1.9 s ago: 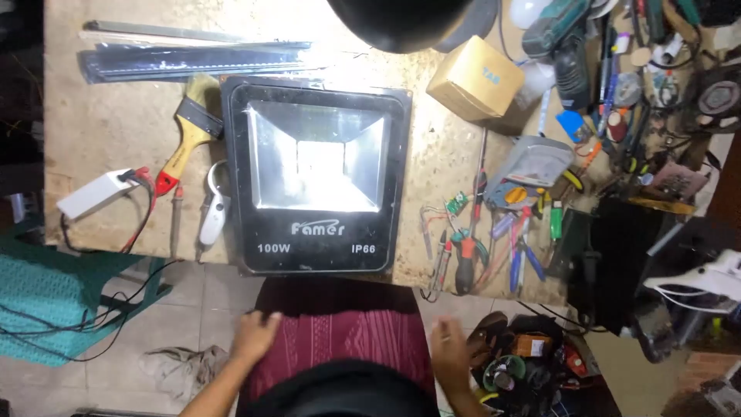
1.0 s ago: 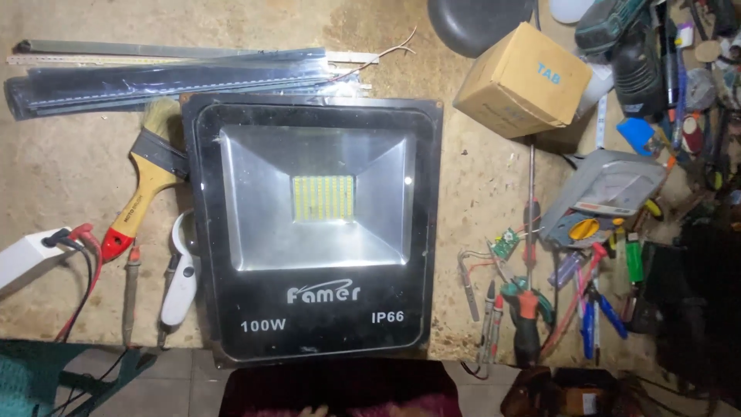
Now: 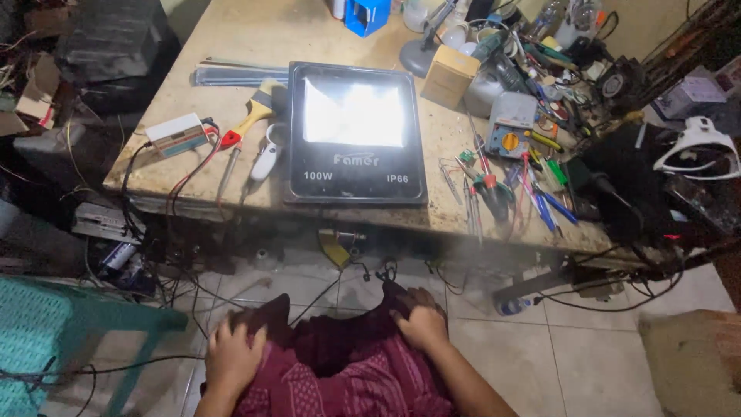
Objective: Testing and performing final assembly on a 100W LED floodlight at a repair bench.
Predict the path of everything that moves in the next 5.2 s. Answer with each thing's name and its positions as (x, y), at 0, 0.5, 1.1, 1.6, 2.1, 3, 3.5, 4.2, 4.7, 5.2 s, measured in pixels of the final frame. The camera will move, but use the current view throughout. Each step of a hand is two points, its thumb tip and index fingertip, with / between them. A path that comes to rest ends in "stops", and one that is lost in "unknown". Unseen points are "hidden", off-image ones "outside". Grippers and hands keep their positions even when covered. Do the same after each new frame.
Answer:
black 100W LED floodlight: (355, 134) (355, 134) (336, 139) (336, 184) (333, 185) (345, 158) (351, 155) (362, 149) (349, 144) (358, 137)
white magnifying glass: (269, 152) (269, 152) (269, 152) (269, 152) (269, 152) (265, 139) (258, 119) (251, 130) stops
white LED tester box: (176, 134) (176, 134) (176, 134) (176, 134) (176, 134) (176, 134) (176, 134) (174, 128) (157, 136) (157, 136)
left hand: (263, 331)/(246, 320) (261, 278)/(253, 265) (270, 198)/(265, 190) (248, 291)/(243, 271) (243, 288)/(237, 271) (263, 153)/(258, 142) (260, 139)/(254, 128) (152, 137)/(151, 117) (300, 205)/(286, 182) (305, 207)/(303, 198)
right hand: (395, 314)/(401, 296) (410, 265)/(407, 261) (407, 192)/(400, 188) (416, 219)/(413, 215) (415, 234)/(413, 227) (414, 210)/(410, 199) (417, 207)/(415, 196) (420, 208)/(422, 196) (413, 202)/(417, 194) (402, 181)/(417, 169)

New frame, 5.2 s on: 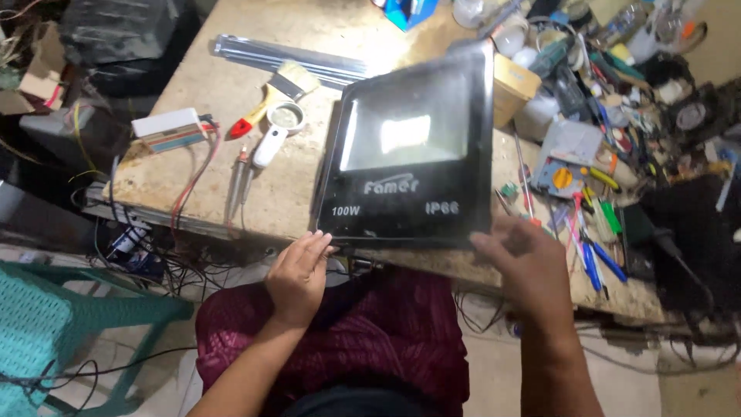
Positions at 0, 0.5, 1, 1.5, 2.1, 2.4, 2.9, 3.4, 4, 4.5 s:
black 100W LED floodlight: (408, 156) (376, 130) (359, 111) (369, 114) (389, 104) (399, 108) (415, 127) (432, 124) stops
left hand: (334, 247)/(332, 237) (371, 237)/(344, 203) (348, 198)/(346, 167) (376, 194)/(380, 178) (398, 190)/(404, 175) (413, 198)/(420, 184) (446, 221)/(448, 190) (255, 319)/(235, 294) (201, 373)/(202, 372) outside
right hand: (462, 243)/(482, 224) (374, 202)/(406, 195) (462, 123)/(451, 112) (439, 84)/(433, 78) (488, 161)/(489, 159) (494, 166)/(496, 165) (502, 156)/(500, 158) (456, 266)/(460, 252) (439, 267)/(446, 249) (482, 249)/(486, 230)

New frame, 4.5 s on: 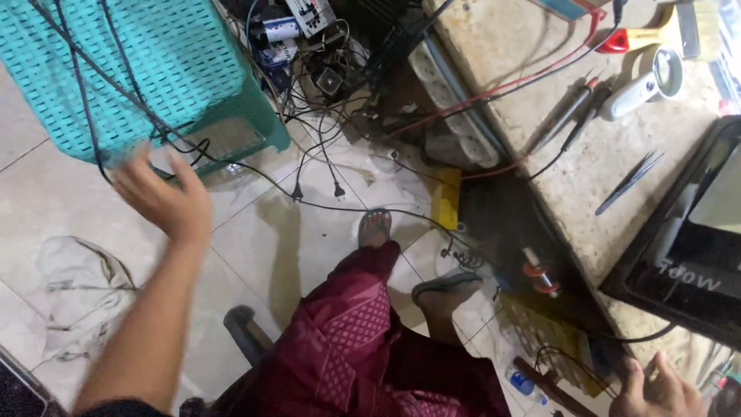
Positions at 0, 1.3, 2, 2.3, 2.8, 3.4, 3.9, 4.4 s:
black power cord with plug: (127, 98) (83, 46) (41, 63) outside (434, 345) (456, 283) (423, 137) (431, 140)
left hand: (175, 150)/(158, 146) (119, 68)/(98, 56) unknown
right hand: (630, 366)/(660, 361) (635, 363)/(666, 361) (634, 354)/(665, 352) (626, 345)/(657, 348) (446, 354)/(441, 328) (408, 389)/(435, 366) outside outside/(462, 415)

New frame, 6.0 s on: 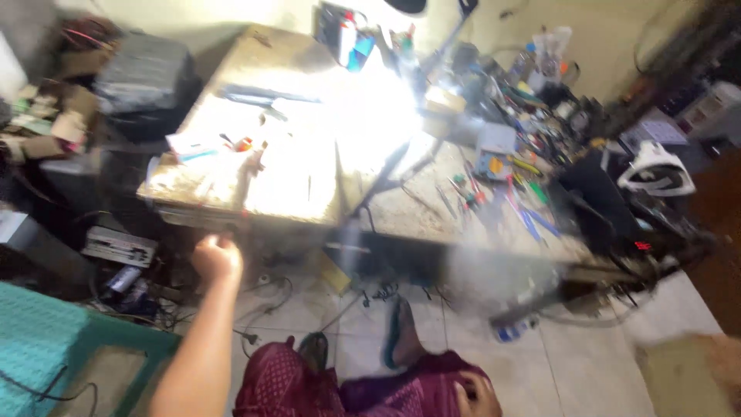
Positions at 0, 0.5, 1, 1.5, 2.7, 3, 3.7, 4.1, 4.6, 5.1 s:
left hand: (223, 242)/(219, 239) (217, 239)/(217, 237) (223, 236)/(218, 237) (225, 235)/(219, 243) (223, 243)/(209, 241) (220, 247)/(209, 242) (211, 239)/(213, 255) (218, 237)/(217, 246) (214, 238)/(212, 250) (209, 241)/(207, 249)

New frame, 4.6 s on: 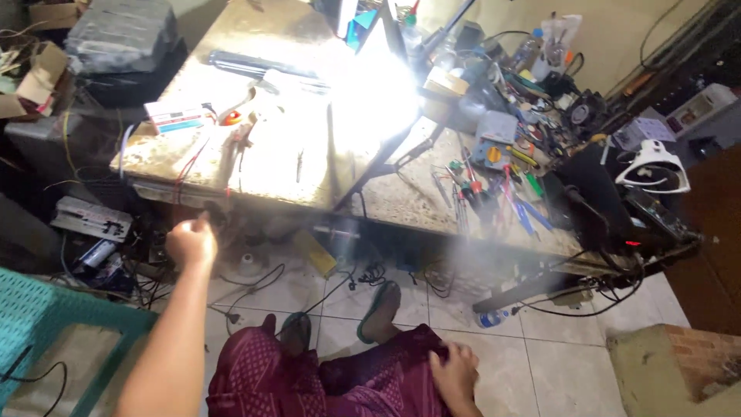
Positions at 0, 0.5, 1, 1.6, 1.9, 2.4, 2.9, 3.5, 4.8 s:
right hand: (432, 355)/(444, 346) (436, 160)/(456, 122) (428, 148)/(441, 102) (428, 136)/(441, 95) (437, 128)/(443, 103) (432, 130)/(435, 118) (438, 130)/(441, 109) (434, 140)/(445, 115) (431, 135)/(451, 102)

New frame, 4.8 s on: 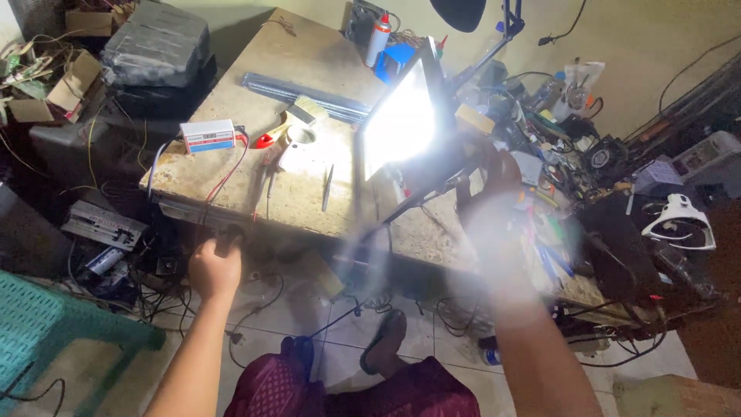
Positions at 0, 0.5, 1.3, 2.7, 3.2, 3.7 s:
black power cord with plug: (227, 241) (220, 238) (219, 249) hidden hidden (215, 339)
right hand: (464, 175)/(489, 145) (440, 237)/(448, 232) (440, 237)/(449, 241) (427, 234)/(432, 228) (432, 236)/(436, 230) (429, 229)/(435, 224)

